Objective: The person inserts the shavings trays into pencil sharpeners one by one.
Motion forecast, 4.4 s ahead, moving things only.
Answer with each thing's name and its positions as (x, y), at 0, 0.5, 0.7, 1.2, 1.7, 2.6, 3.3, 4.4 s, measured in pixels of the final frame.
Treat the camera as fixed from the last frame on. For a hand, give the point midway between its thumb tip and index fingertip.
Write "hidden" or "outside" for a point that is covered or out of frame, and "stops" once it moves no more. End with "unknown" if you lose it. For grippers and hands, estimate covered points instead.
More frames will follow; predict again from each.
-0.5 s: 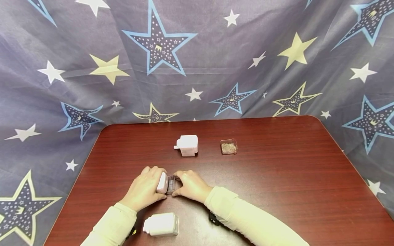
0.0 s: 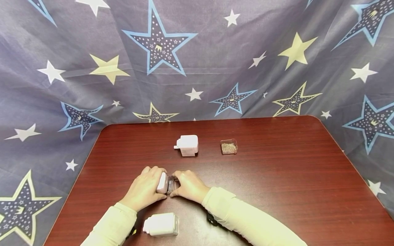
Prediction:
left hand: (161, 183) (161, 184) (161, 184) (161, 185) (163, 184) (169, 171) (175, 160) (186, 143)
right hand: (167, 186) (164, 186) (163, 186) (162, 188) (165, 185) (192, 168) (212, 154) (229, 144)

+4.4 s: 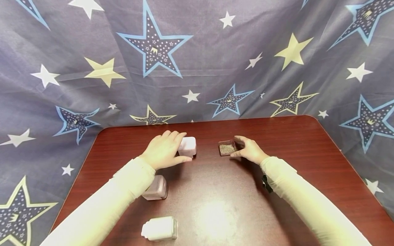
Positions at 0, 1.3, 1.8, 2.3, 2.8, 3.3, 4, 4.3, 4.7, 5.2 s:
clear tray with light brown shavings: (227, 148) (227, 147) (227, 148) (227, 148) (226, 148) (222, 147) (215, 148) (212, 148) (207, 149) (203, 149)
right hand: (227, 145) (226, 146) (226, 146) (225, 146) (224, 147) (220, 147) (213, 147) (210, 148) (206, 148) (202, 149)

